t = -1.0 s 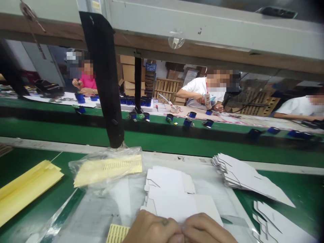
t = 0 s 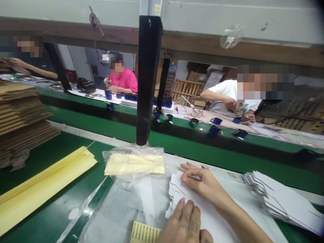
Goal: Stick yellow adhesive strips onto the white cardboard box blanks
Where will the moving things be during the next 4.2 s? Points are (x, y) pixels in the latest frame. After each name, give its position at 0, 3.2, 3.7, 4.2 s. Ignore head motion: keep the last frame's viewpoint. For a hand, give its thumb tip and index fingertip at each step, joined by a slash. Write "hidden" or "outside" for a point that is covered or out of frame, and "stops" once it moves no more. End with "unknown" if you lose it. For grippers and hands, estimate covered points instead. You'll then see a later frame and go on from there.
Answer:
yellow adhesive strip sheet: (148, 234) (150, 233) (150, 237) outside
left hand: (202, 226)/(198, 209) outside outside (207, 235)/outside

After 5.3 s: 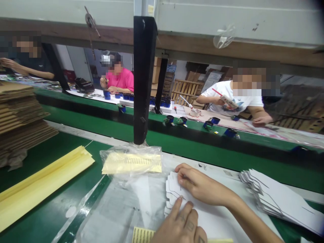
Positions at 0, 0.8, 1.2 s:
left hand: (197, 227)/(197, 225) (198, 226)/(197, 216) (197, 227)/(196, 229)

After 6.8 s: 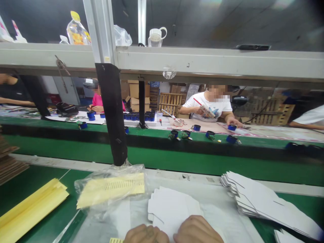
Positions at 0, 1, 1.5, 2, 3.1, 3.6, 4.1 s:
yellow adhesive strip sheet: hidden (128, 234) outside outside hidden hidden hidden
small stack of white box blanks: (173, 208) (173, 208) (173, 208) (174, 220) (179, 231) stops

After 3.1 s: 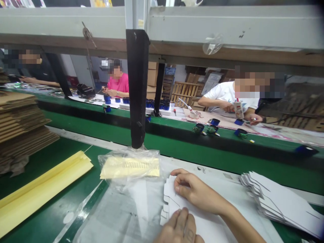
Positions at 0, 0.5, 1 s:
left hand: (194, 231)/(191, 235) (193, 230)/(191, 236) (190, 228)/(191, 216)

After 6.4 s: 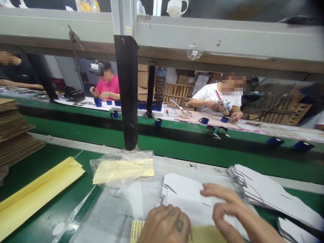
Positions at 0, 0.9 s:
yellow adhesive strip sheet: (197, 236) (139, 229)
small stack of white box blanks: (191, 199) (189, 206)
left hand: (174, 217)/(182, 231) (181, 219)/(184, 208)
right hand: (207, 202)/(205, 206) (174, 179)/(176, 184)

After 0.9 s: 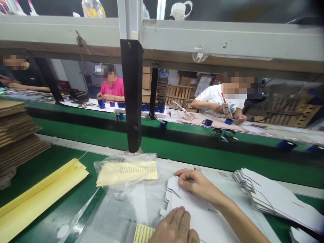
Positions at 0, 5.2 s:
right hand: (179, 183)/(182, 188) (189, 189)/(181, 182)

